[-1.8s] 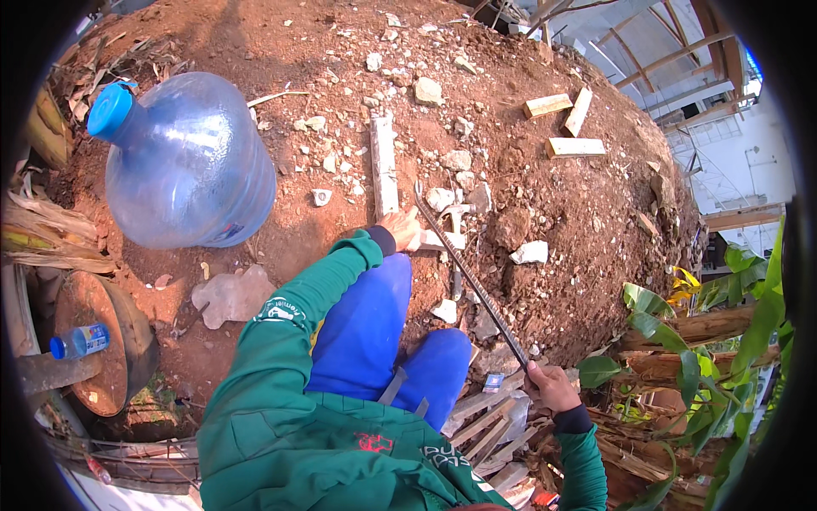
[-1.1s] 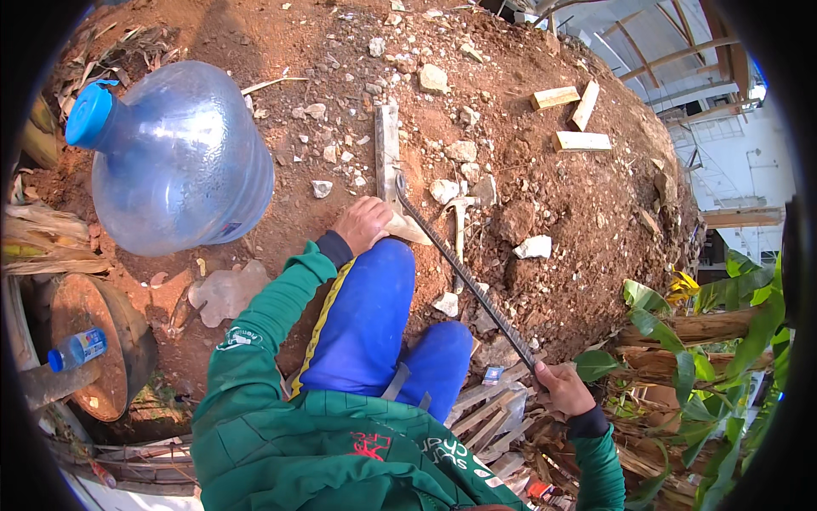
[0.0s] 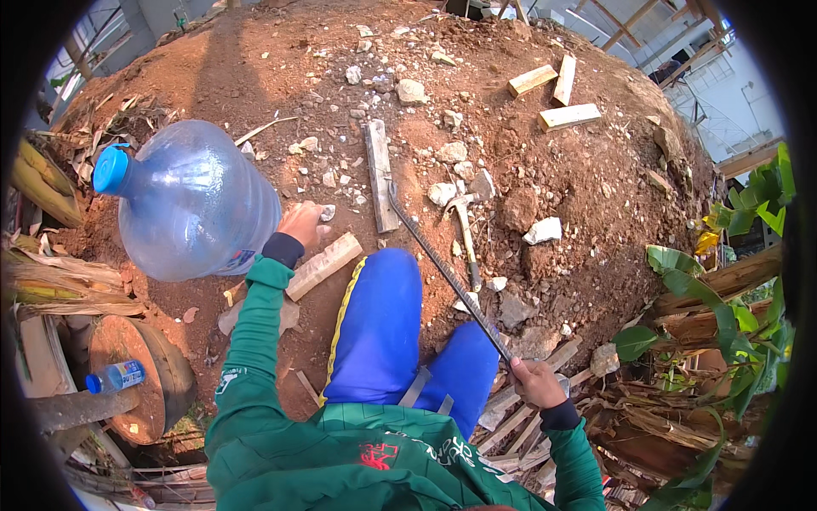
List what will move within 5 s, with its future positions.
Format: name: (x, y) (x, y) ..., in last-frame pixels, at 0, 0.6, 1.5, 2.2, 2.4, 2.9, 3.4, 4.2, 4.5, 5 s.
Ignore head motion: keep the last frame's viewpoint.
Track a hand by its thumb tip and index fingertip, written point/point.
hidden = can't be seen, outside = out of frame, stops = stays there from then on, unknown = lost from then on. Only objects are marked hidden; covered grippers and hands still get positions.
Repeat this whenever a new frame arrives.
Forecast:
rebar crowbar: (453, 282) (460, 275) (464, 256) (442, 278) (458, 258) (421, 286) (415, 303) (468, 302) (445, 306) (433, 307)
long weathered wooden plank: (380, 176) (376, 185) (362, 189) (358, 195) (352, 197) (353, 194) (349, 198) stops
left hand: (325, 228)/(320, 210) (380, 156)/(366, 127) (346, 135)/(331, 130) (341, 135)/(333, 134) (334, 146)/(320, 143) (323, 134)/(318, 137) (324, 132)/(321, 137) (314, 152)/(310, 151) (318, 148)/(318, 150) (312, 145)/(311, 151)
right hand: (514, 358)/(516, 385) (534, 350)/(542, 380) (552, 318)/(570, 340) (524, 352)/(538, 368) (548, 318)/(565, 333) (497, 364)/(505, 374) (482, 361)/(490, 371) (507, 348)/(523, 357) (482, 358)/(491, 368) (469, 354)/(475, 368)

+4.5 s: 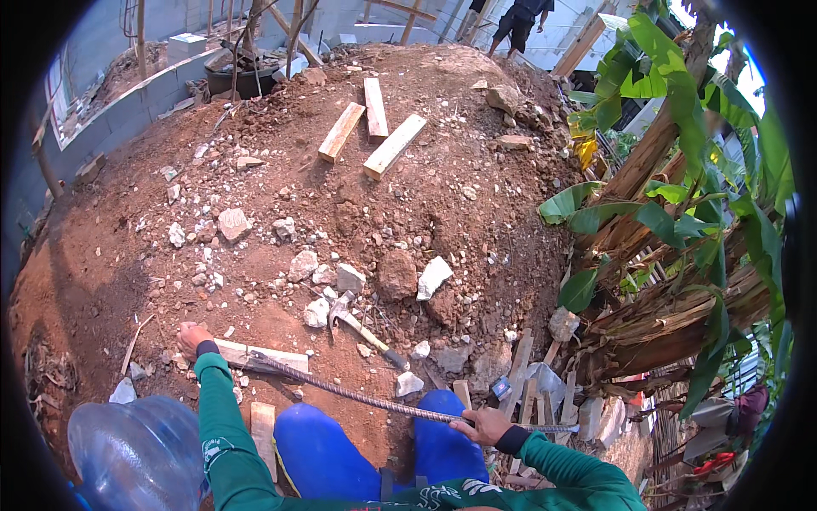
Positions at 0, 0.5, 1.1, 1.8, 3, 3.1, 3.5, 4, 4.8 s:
rebar crowbar: (389, 406) (380, 410) (390, 399) (380, 396) (404, 415) (406, 422) (374, 421) (374, 413) (375, 390)
left hand: (191, 324)/(192, 325) (184, 323)/(188, 328) (198, 307)/(191, 305) (204, 302)/(193, 302) (198, 322)/(189, 322) (199, 324)/(189, 324) (201, 319)/(191, 324) (205, 315)/(193, 321) (207, 314)/(192, 317)
right hand: (452, 427)/(466, 424) (439, 429)/(454, 430) (443, 417)/(458, 415) (450, 423)/(470, 420) (461, 437)/(477, 431) (460, 444)/(473, 438) (457, 450)/(459, 459) (456, 439)/(465, 454) (475, 421)/(490, 422)

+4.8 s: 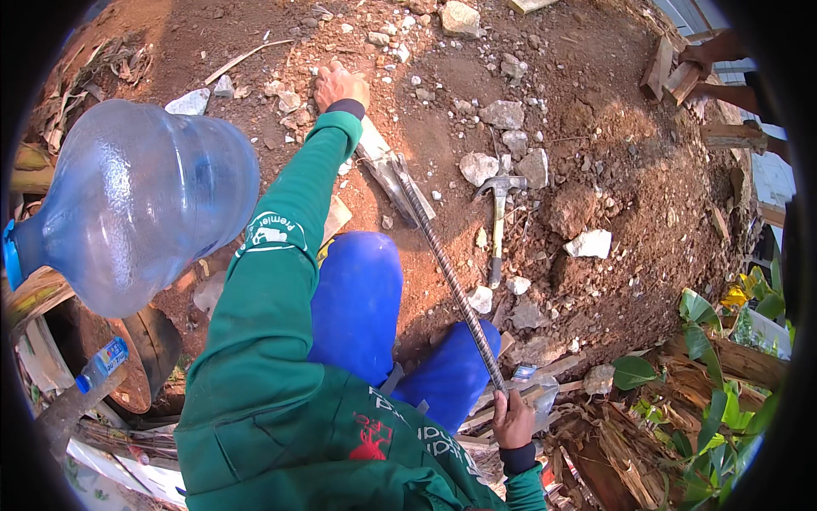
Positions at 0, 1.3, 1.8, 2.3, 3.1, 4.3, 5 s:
rebar crowbar: (453, 281) (431, 271) (434, 257) (449, 263) (505, 298) (484, 294) (484, 276)
long weathered wooden plank: (380, 156) (370, 159) (365, 162) (363, 155) (363, 155) (357, 143) (364, 147)
short pale wooden block: (332, 222) (332, 222) (332, 222) (332, 222) (375, 221) (384, 218) (384, 218)
left hand: (354, 77)/(334, 69) (322, 80)/(318, 81) (311, 82)/(307, 84) (328, 185)/(308, 165) (362, 233)/(359, 199) (348, 131)/(340, 122) (335, 91)/(329, 79)
right hand: (498, 393)/(504, 404) (475, 359)/(483, 368) (484, 341)/(491, 345) (488, 354)/(492, 365) (559, 374)/(565, 389) (542, 395)/(550, 405) (557, 399)/(564, 413)

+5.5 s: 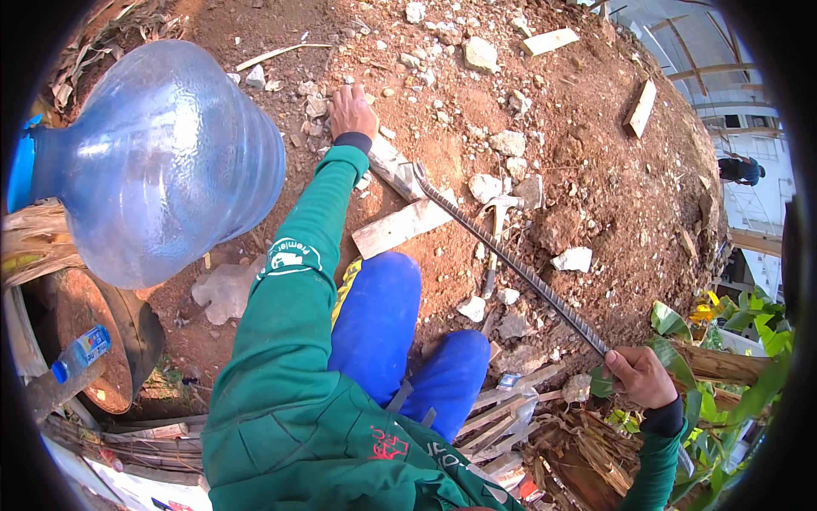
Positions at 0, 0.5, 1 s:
rebar crowbar: (521, 271) (531, 264) (500, 263)
right hand: (608, 355)/(609, 381) (625, 335)/(627, 364) (585, 347)/(586, 375)

